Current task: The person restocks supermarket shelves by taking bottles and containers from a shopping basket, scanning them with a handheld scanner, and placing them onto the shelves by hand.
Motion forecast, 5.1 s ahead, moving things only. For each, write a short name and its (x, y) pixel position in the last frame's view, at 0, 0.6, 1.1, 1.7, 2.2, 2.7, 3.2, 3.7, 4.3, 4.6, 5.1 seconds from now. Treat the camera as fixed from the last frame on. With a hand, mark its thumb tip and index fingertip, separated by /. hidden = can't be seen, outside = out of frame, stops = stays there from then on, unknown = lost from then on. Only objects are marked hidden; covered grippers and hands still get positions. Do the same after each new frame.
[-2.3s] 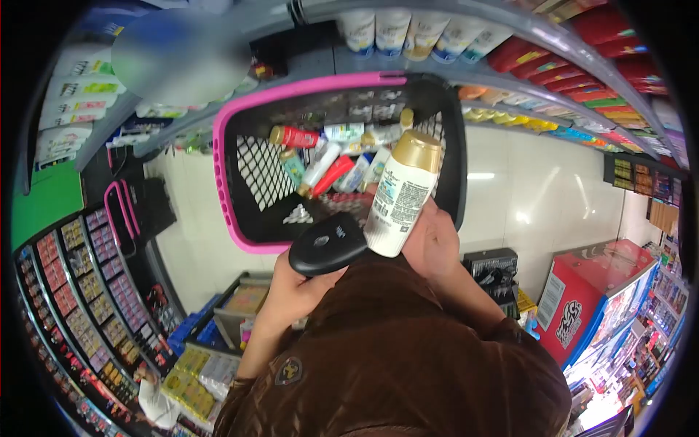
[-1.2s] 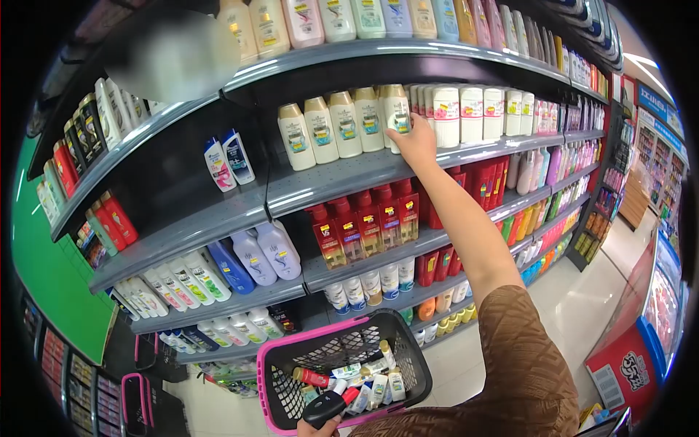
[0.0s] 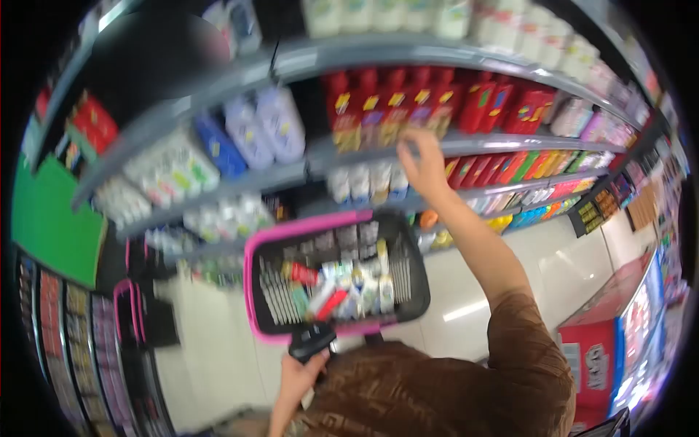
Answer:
black handheld barcode scanner: (311, 340) (255, 346) (240, 351) (262, 370) (266, 321) (269, 311) (224, 324) (217, 303) (245, 304) (278, 316) (295, 314)
white shampoo bottle with gold cap: (369, 295) (369, 295) (366, 294) (356, 294) (310, 329) (314, 312) (266, 305) (216, 279) (467, 25) outside outside
left hand: (325, 351)/(322, 340) (264, 355)/(264, 352) (246, 359)/(246, 356) (272, 381)/(270, 370) (283, 334)/(276, 317) (288, 320)/(296, 310) (230, 346)/(233, 333) (217, 322)/(225, 306) (258, 319)/(260, 308) (297, 335)/(296, 323) (319, 330)/(317, 311)
right hand: (403, 147)/(404, 134) (340, 312)/(342, 303) (364, 304)/(374, 302) (351, 286)/(358, 294) (310, 321)/(312, 338) (317, 330)/(322, 294) (280, 328)/(288, 291) (227, 307)/(247, 290) (439, 39)/(478, 22) (413, 7)/outside (418, 23)/(446, 32)

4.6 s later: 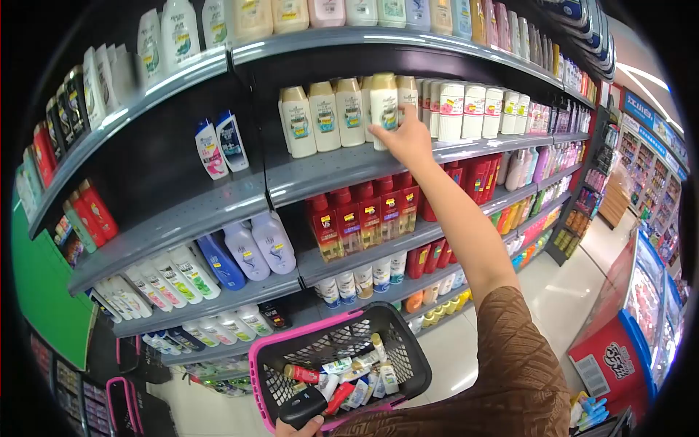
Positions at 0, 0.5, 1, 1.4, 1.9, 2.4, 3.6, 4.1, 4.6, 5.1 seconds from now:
black handheld barcode scanner: (303, 406) (318, 402) (322, 399) (323, 404) (326, 407) (328, 400) (260, 427) (238, 404) (243, 392) (264, 406)
white shampoo bottle with gold cap: (379, 347) (379, 347) (379, 347) (379, 347) (379, 347) (379, 347) (378, 345) (314, 368) (286, 381) (316, 380)
left hand: (322, 419)/(319, 410) (342, 411)/(336, 398) (340, 409)/(333, 395) (345, 415)/(341, 410) (346, 415)/(339, 408) (348, 408)/(343, 406) (269, 433)/(270, 431) (250, 414)/(251, 405) (254, 401)/(252, 388) (270, 421)/(271, 408)
right hand: (374, 128)/(405, 108) (379, 139)/(401, 141) (376, 142)/(398, 137) (375, 141)/(397, 135) (411, 119)/(425, 106) (410, 126)/(422, 109) (368, 343)/(382, 345) (326, 356)/(323, 358) (269, 393)/(272, 382) (292, 404)/(300, 378)

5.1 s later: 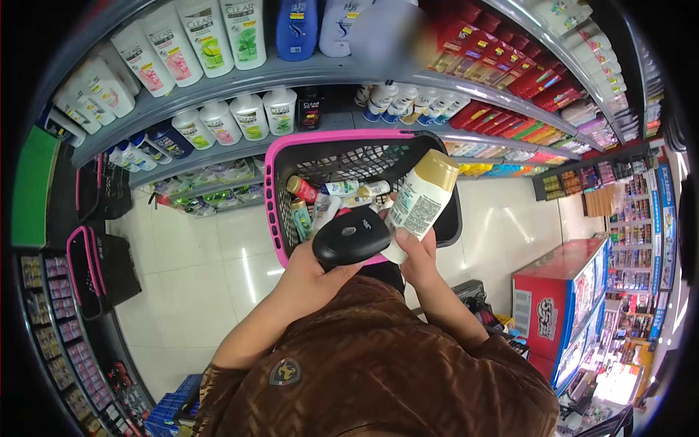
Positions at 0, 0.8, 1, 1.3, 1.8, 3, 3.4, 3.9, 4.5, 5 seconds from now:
black handheld barcode scanner: (351, 237) (428, 227) (415, 235) (391, 244) (359, 250) (410, 257) (362, 271) (306, 283) (314, 268) (267, 235)
white shampoo bottle with gold cap: (419, 203) (567, 130) (621, 62) (571, 1) outside outside hidden hidden hidden hidden
white shampoo bottle with gold cap: (390, 216) (390, 216) (390, 216) (390, 216) (390, 216) (390, 216) (390, 216) (388, 219) (387, 219) (350, 214)
left hand: (360, 262)/(362, 240) (445, 242)/(437, 223) (432, 254)/(425, 235) (410, 259)/(403, 236) (376, 265)/(374, 271) (428, 270)/(419, 255) (382, 278)/(377, 268) (324, 286)/(321, 285) (332, 271)/(330, 268) (301, 256)/(287, 234)
right hand: (398, 235)/(393, 197) (554, 147)/(539, 119) (596, 56)/(605, 49) outside/(566, 10) outside/(552, 12) (532, 4)/(542, 14) (430, 164)/(433, 157) (381, 207)/(384, 195) (391, 224)/(392, 216) (387, 215)/(379, 200)

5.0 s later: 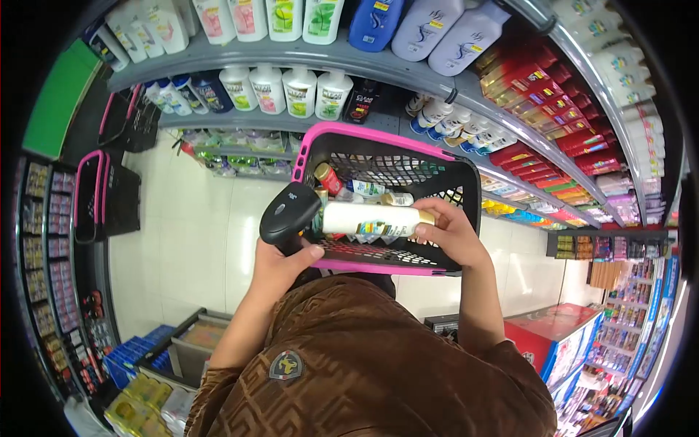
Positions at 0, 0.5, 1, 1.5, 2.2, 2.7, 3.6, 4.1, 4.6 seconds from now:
black handheld barcode scanner: (289, 216) (357, 245) (358, 249) (345, 257) (364, 269) (424, 279) (359, 255) (359, 250) (344, 246)
white shampoo bottle with gold cap: (378, 220) (395, 205) (442, 227) (437, 248) (487, 227) hidden (616, 41) (617, 41) hidden
left hand: (318, 248)/(310, 222) (365, 270)/(366, 239) (362, 275)/(369, 245) (353, 287)/(360, 259) (376, 294)/(377, 278) (437, 298)/(435, 279) (368, 277)/(379, 256) (374, 268)/(376, 250) (359, 264)/(357, 255)
right hand: (415, 232)/(410, 215) (408, 202)/(376, 193) (463, 231)/(433, 184) (451, 268)/(426, 205) (497, 237)/(485, 200) unknown

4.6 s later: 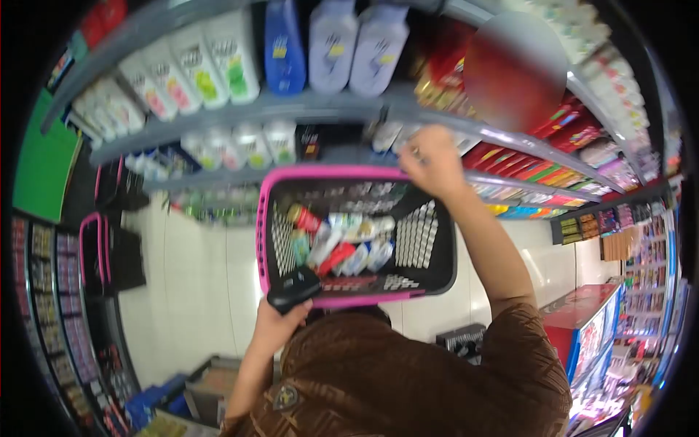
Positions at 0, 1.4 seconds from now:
black handheld barcode scanner: (293, 288) (273, 281)
left hand: (309, 303)/(307, 294) (285, 287)/(285, 285)
right hand: (402, 151)/(414, 151) (364, 225)/(371, 214)

